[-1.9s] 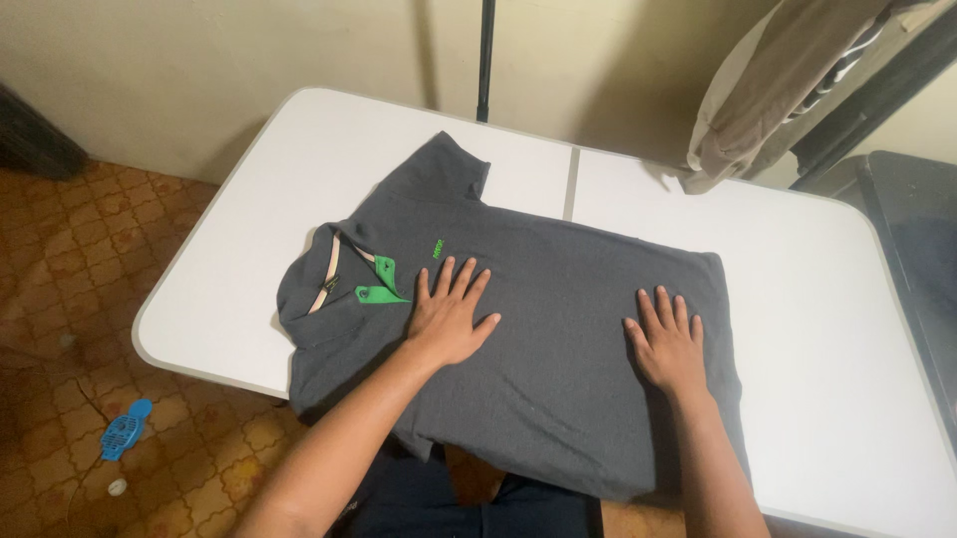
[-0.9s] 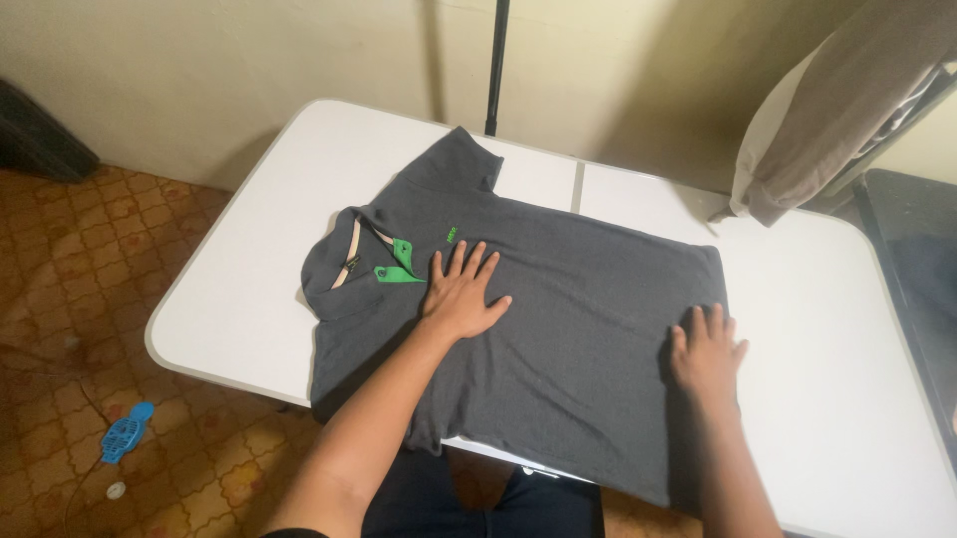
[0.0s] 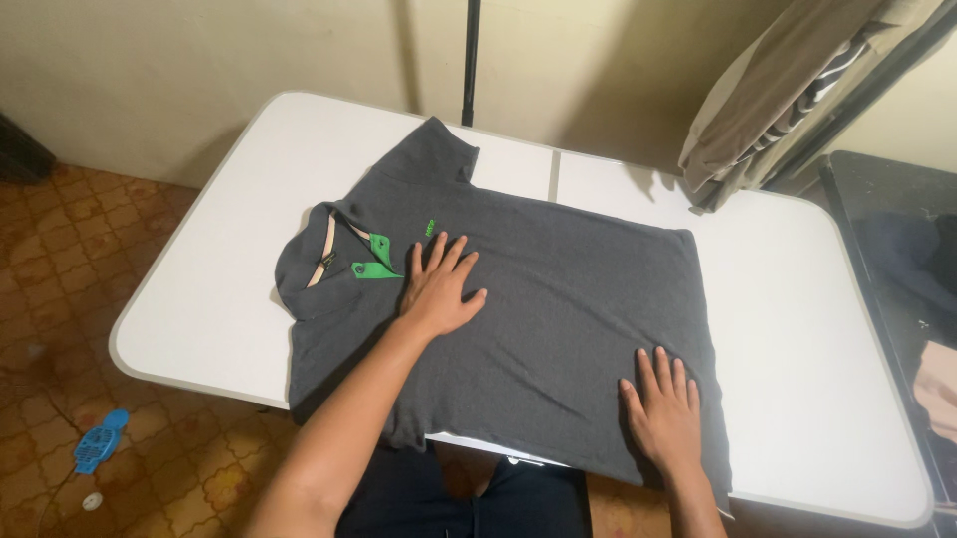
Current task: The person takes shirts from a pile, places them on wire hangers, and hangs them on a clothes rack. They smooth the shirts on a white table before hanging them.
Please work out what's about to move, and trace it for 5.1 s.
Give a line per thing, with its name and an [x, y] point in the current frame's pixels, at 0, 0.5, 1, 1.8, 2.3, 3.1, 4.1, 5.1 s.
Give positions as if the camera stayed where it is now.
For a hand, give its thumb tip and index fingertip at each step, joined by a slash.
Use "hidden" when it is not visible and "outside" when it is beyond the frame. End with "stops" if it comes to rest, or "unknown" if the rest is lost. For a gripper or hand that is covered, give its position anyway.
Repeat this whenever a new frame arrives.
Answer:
left hand: [482, 296]/[471, 252] [441, 369]/[422, 321] [374, 379]/[353, 340] [376, 375]/[355, 336] [495, 365]/[490, 319] [657, 199]/[664, 139] [680, 145]/[699, 67] [623, 122]/[618, 76]
right hand: [624, 382]/[642, 350] [629, 383]/[648, 350] [632, 385]/[651, 353] [635, 387]/[651, 358] [641, 401]/[655, 371] outside outside [787, 29]/[804, 5]

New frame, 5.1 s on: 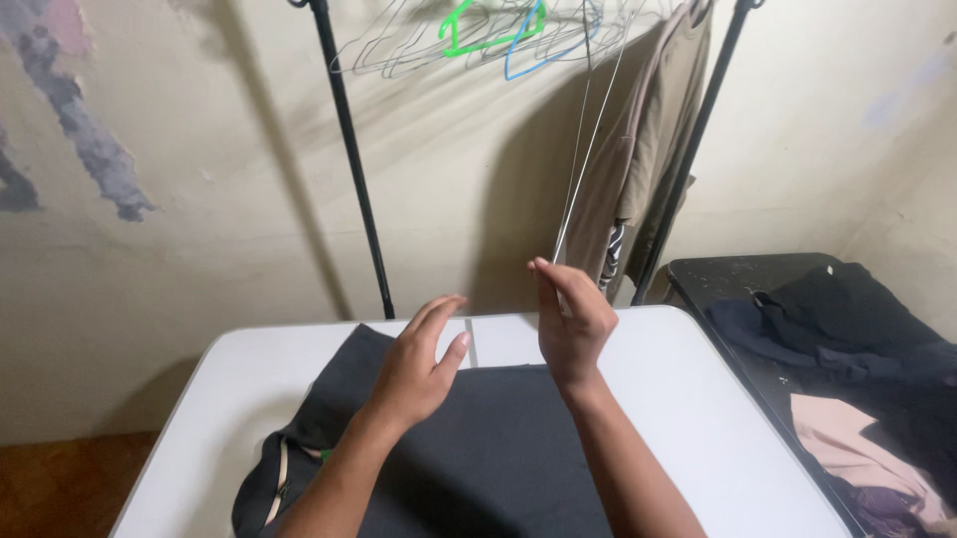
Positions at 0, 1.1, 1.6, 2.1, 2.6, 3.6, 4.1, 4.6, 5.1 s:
thin wire hanger: [586, 127] [341, 438] outside outside [264, 521] [411, 493] [458, 462] [430, 457] [427, 458]
left hand: [466, 332]/[459, 298] [293, 440]/[287, 409] [244, 516]/[258, 494] [223, 533]/[234, 513] [231, 495]/[247, 486] [367, 470]/[394, 465] [321, 485]/[380, 442] [310, 484]/[350, 454] [304, 486]/[352, 459]
right hand: [537, 268]/[537, 258] [472, 449]/[462, 434] outside outside outside [502, 427]/[484, 438] [557, 447]/[532, 437] [532, 449]/[503, 439] [528, 451]/[501, 446]

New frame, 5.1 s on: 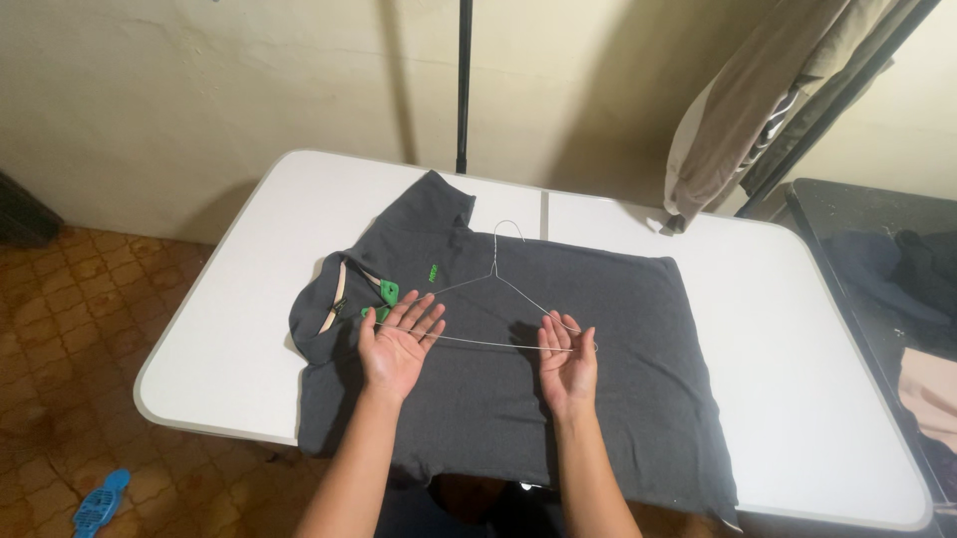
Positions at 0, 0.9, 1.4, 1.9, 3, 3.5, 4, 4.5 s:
thin wire hanger: [490, 311] [475, 331] [348, 309] [279, 340] [313, 312] [343, 294] [356, 281] [364, 283]
left hand: [370, 306]/[418, 294] [405, 344]/[419, 335] [289, 365]/[304, 348] [222, 405]/[237, 388] [289, 357]/[295, 350] [309, 319]/[312, 325] [332, 307]/[339, 308] [336, 306]/[356, 307]
right hand: [594, 329]/[566, 319] [567, 322]/[555, 313] [546, 330]/[532, 322] [532, 331]/[521, 322] [358, 337]/[350, 311] [358, 345]/[357, 328] [344, 363]/[345, 334] [329, 359]/[338, 347]

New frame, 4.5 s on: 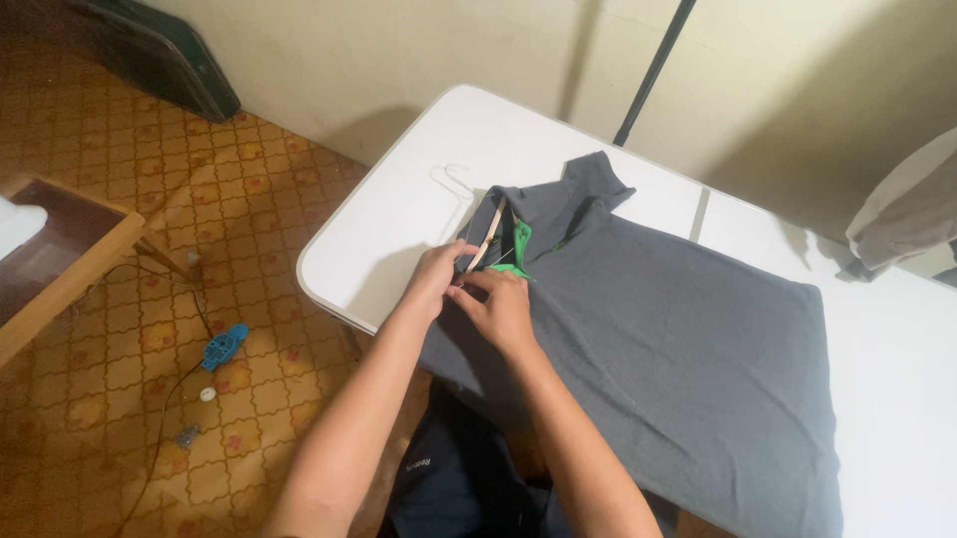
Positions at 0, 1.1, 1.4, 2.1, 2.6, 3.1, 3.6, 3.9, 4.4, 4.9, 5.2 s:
dark gray polo shirt: [625, 336] [614, 332] [617, 325] [626, 317] [591, 305] [582, 308] [609, 321] [612, 322] [606, 329] [604, 320] [601, 322]
thin wire hanger: [484, 232] [471, 238] [469, 231] [471, 209] [458, 194] [468, 189] [479, 221] stops
left hand: [457, 246]/[473, 252] [449, 284]/[452, 276] [447, 255]/[446, 255] [464, 211]/[464, 207] [433, 203]/[429, 207] [433, 251]/[420, 246] [436, 267]/[423, 273] [434, 271]/[423, 277] [432, 269]/[420, 277] [422, 261]/[412, 270] [416, 263]/[404, 263]
right hand: [450, 293]/[460, 284] [485, 275]/[486, 273] [492, 282]/[487, 272] [539, 196]/[540, 173] [551, 152]/[555, 149] [572, 202]/[570, 186] [669, 249]/[679, 249] [706, 276]/[711, 268] [750, 333]/[772, 315] [599, 360]/[613, 325] [639, 376]/[658, 345]

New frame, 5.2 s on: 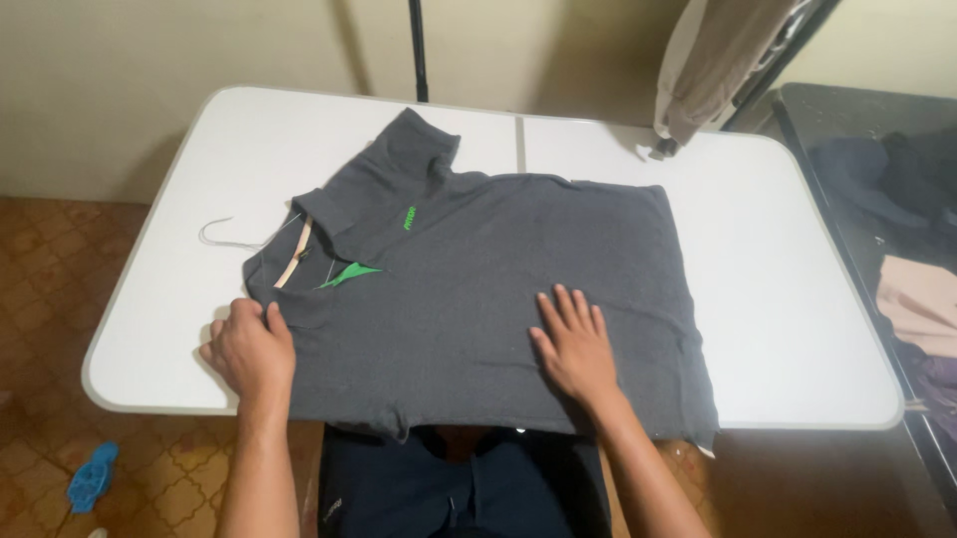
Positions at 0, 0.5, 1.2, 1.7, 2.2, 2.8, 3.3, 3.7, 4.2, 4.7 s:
left hand: [273, 310]/[260, 314] [462, 335]/[438, 289] [463, 339]/[437, 297] [451, 334]/[434, 303] [447, 344]/[426, 303] [284, 271]/[274, 275] [276, 259]/[268, 262] [293, 256]/[270, 260] [267, 254]/[261, 271] [272, 260]/[270, 262]
right hand: [534, 329]/[543, 292] [500, 353]/[503, 316] [633, 346]/[655, 317] [617, 329]/[636, 303] [523, 355]/[531, 315] [557, 352]/[569, 315] stops

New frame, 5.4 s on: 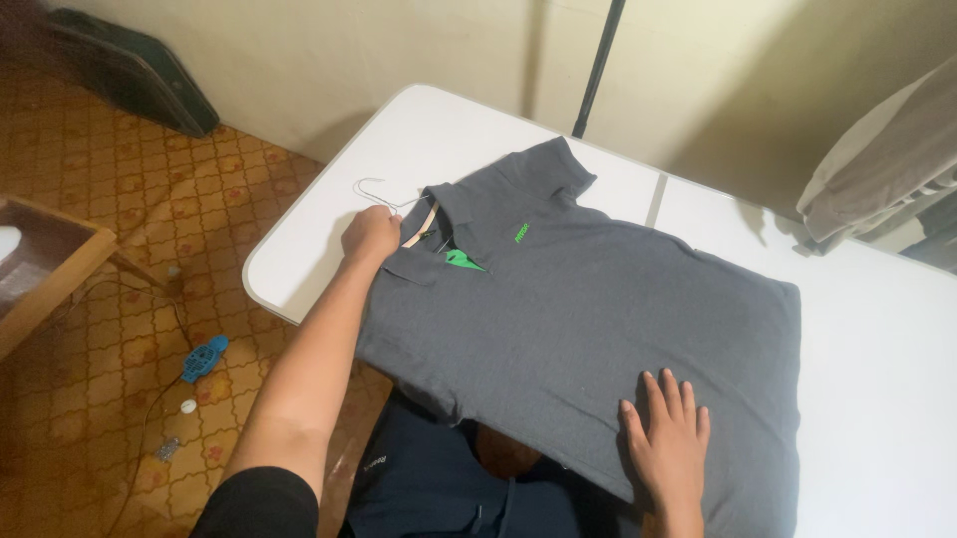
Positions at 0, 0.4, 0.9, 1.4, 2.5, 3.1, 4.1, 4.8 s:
dark gray polo shirt: [580, 326] [581, 329] [580, 331] [625, 346] [640, 375] [670, 344] outside outside
thin wire hanger: [419, 221] [417, 224] [424, 219] [546, 235] [619, 257] [688, 155] hidden hidden
left hand: [398, 216]/[389, 225] [398, 227]/[394, 229] [408, 220]/[410, 213] [536, 249]/[540, 240] [512, 354]/[504, 337] [544, 228]/[533, 248] outside outside
right hand: [626, 404]/[651, 374] [625, 404]/[648, 374] [626, 405]/[650, 375] [549, 362]/[551, 333] [518, 329]/[521, 335] [628, 328]/[616, 316] outside outside

